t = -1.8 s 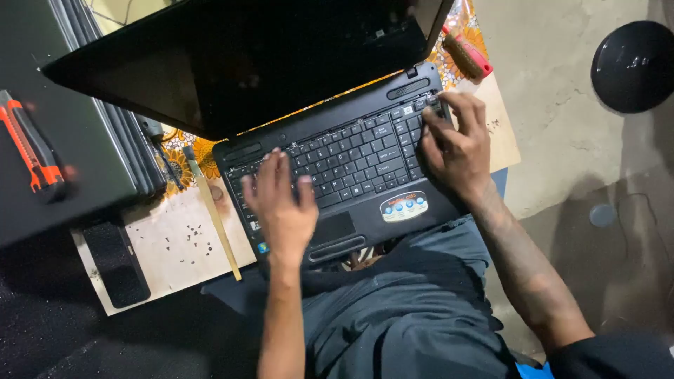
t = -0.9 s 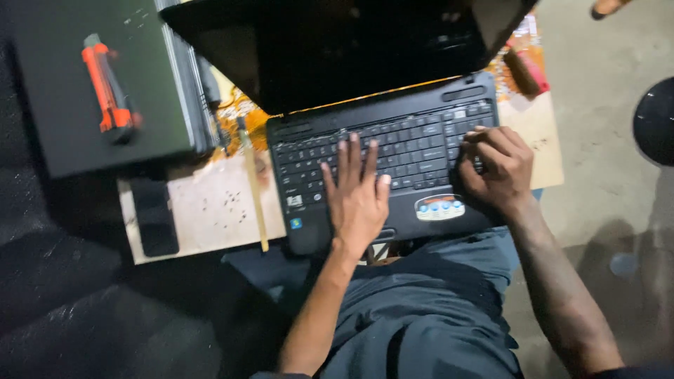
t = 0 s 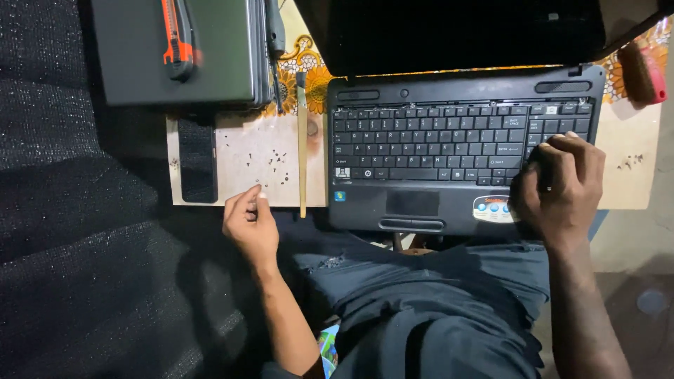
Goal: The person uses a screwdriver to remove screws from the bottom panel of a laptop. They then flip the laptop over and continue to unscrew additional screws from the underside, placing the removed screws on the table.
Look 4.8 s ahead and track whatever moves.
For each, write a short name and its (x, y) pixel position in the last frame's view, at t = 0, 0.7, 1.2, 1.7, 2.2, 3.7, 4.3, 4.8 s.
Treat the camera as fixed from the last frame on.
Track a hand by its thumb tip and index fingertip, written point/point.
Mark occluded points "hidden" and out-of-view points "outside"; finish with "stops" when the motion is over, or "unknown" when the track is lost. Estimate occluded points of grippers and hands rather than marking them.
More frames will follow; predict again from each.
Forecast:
red screwdriver with tan grip: (639, 69) (639, 69) (639, 69) (639, 69) (639, 69) (639, 69) (639, 69) outside
tiny screw: (286, 179) (286, 179) (286, 179) (286, 179) (284, 176) (375, 171) (408, 178) (411, 181)
left hand: (260, 195)/(259, 186) (277, 185)/(276, 179) (275, 191)/(277, 184) (276, 182)/(272, 174) (284, 180)/(281, 174) (395, 179)/(401, 174) (404, 184)/(408, 175) (407, 183)/(410, 176)
right hand: (533, 164)/(545, 146) (533, 163)/(546, 146) (533, 163)/(545, 144) (531, 162)/(542, 146) (531, 160)/(542, 145) (397, 178)/(391, 158) (637, 100)/outside outside

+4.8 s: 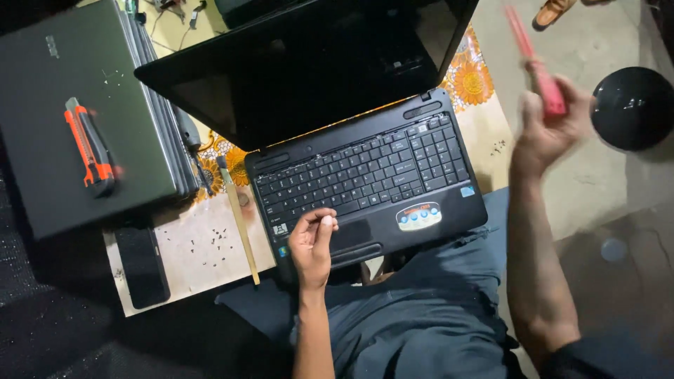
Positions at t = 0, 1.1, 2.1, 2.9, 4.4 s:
red screwdriver with tan grip: (538, 72) (462, 232) (476, 225) (500, 183) (424, 111)
tiny screw: (333, 216) (374, 226) (387, 215) (412, 176) (371, 131)
left hand: (329, 219)/(331, 211) (371, 227)/(365, 221) (384, 213)/(379, 210) (386, 181)/(383, 163) (392, 164)/(379, 152)
right hand: (531, 93)/(554, 80) (492, 253)/(502, 217) (420, 220)/(431, 215) (448, 175)/(459, 173) (385, 120)/(392, 113)

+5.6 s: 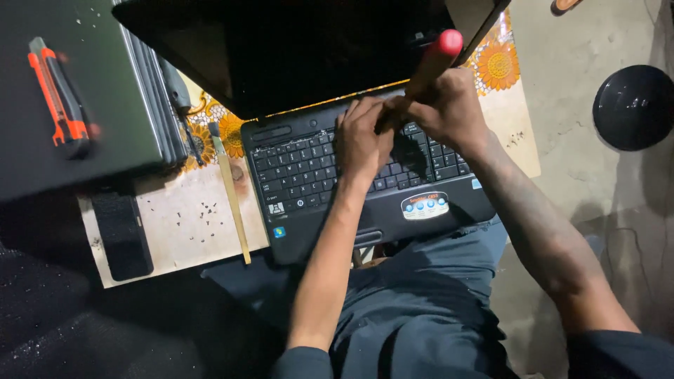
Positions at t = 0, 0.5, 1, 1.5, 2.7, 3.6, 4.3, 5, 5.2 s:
red screwdriver with tan grip: (424, 76) (408, 90) (405, 91) (418, 77) (407, 80) (420, 77) (438, 79) (511, 193) (513, 193)
left hand: (397, 117)/(394, 106) (398, 117)/(394, 113) (377, 139)/(373, 91) (376, 137)/(373, 90) (374, 138)/(374, 92) (373, 136)/(378, 93) (381, 139)/(380, 109) (391, 146)/(381, 124) (384, 158)/(380, 125)
right hand: (391, 101)/(402, 97) (425, 96)/(427, 71) (390, 98)/(413, 82) (411, 56)/(445, 56) (407, 67)/(423, 64) (415, 72)/(444, 63) (426, 87)/(460, 66) (562, 175)/(590, 177) (578, 178)/(599, 178)

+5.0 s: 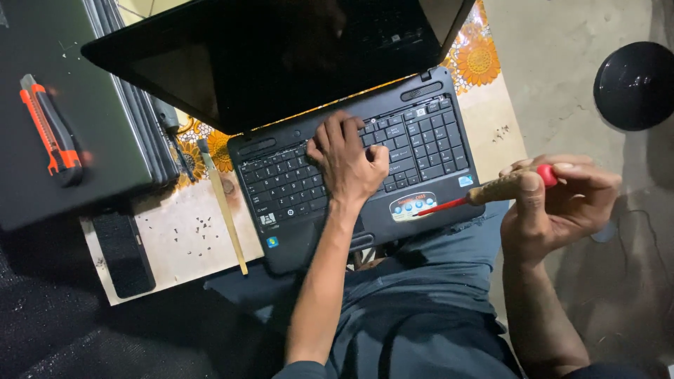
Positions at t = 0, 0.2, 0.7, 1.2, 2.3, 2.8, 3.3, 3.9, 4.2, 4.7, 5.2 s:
black Toshiba laptop: (342, 142) (342, 142) (342, 142) (342, 142) (342, 142) (342, 142) (348, 159) (362, 171) (361, 167) (359, 171) (357, 174)
red screwdriver with tan grip: (487, 193) (489, 192) (388, 205) (187, 263) (174, 250) stops
left hand: (372, 151)/(361, 131) (367, 164)/(360, 132) (341, 253)/(337, 225) (178, 267)/(181, 251) (177, 260)/(152, 259) (183, 274)/(158, 267) (281, 269)/(280, 257) (245, 281)/(278, 243) (254, 273)/(274, 245) (273, 258)/(278, 244) (272, 261)/(276, 248)
right hand: (531, 173)/(560, 174) (547, 176)/(569, 174) (429, 218)/(437, 210) (410, 205)/(416, 192) (492, 117)/(510, 112) (482, 25)/(499, 22) (430, 9)/(428, 20) (432, 234)/(419, 240) (431, 232)/(420, 236) (411, 236)/(398, 223) (398, 231)/(373, 210)

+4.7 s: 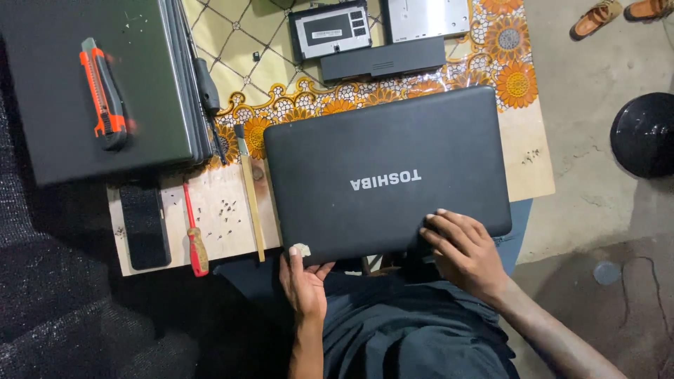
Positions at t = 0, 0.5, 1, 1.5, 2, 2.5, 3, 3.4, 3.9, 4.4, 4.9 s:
black Toshiba laptop: (388, 176) (386, 179) (399, 166) (539, 30) (554, 129) (463, 193) (448, 197) (428, 186) (413, 178) (409, 178) (405, 172)
left hand: (292, 250)/(297, 238) (292, 253)/(295, 241) (301, 309)/(299, 240) (456, 274)/(462, 264) (441, 278)/(400, 201) (381, 248)/(348, 215) (361, 229)/(345, 195) (334, 198)/(325, 171) (329, 200)/(284, 178) (339, 220)/(291, 183) (328, 218)/(287, 185)
right hand: (433, 246)/(423, 231) (421, 239)/(401, 214) (507, 179)/(466, 171) (612, 108)/(659, 92) (602, 197)/(602, 159) (479, 261)/(476, 235) (447, 258)/(457, 231) (417, 257)/(418, 240) (387, 251)/(389, 243) (389, 253)/(383, 253) (384, 249)/(382, 254)

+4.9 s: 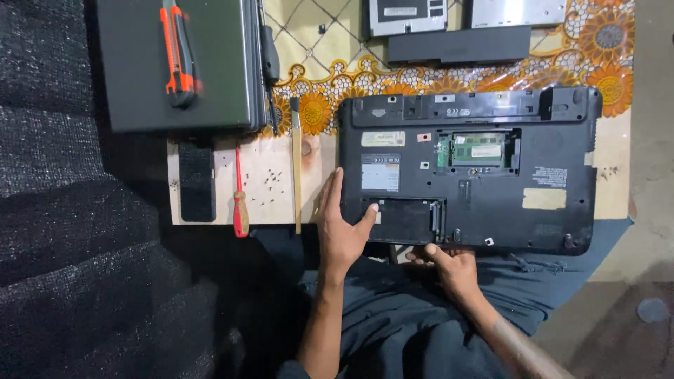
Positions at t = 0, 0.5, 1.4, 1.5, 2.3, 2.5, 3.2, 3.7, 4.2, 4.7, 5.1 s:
red screwdriver with tan grip: (239, 194) (239, 194) (239, 194) (239, 194) (239, 194) (239, 194) (242, 195) (400, 234) (619, 314) (565, 303) (550, 297)
tiny screw: hidden (261, 203) (280, 208) (289, 213) (312, 213) (313, 210) (255, 216) (326, 227) (423, 243) (438, 240) (441, 240)
left hand: (375, 204)/(339, 165) (262, 213)/(263, 200) (280, 207)/(281, 205) (290, 215)/(290, 210) (310, 212)/(312, 210) (311, 211)/(312, 208) (255, 219)/(254, 218) (379, 272)/(394, 266) (419, 246)/(424, 240) (432, 238)/(439, 237) (436, 241)/(441, 240)
right hand: (423, 245)/(421, 249) (400, 270)/(401, 261) (399, 273)/(399, 268) (400, 272)/(399, 269) (398, 275)/(401, 271) (399, 275)/(400, 274) (396, 282)/(397, 280) (423, 275)/(407, 262) (567, 286)/(635, 301) (550, 312)/(573, 286) (535, 299)/(540, 274)

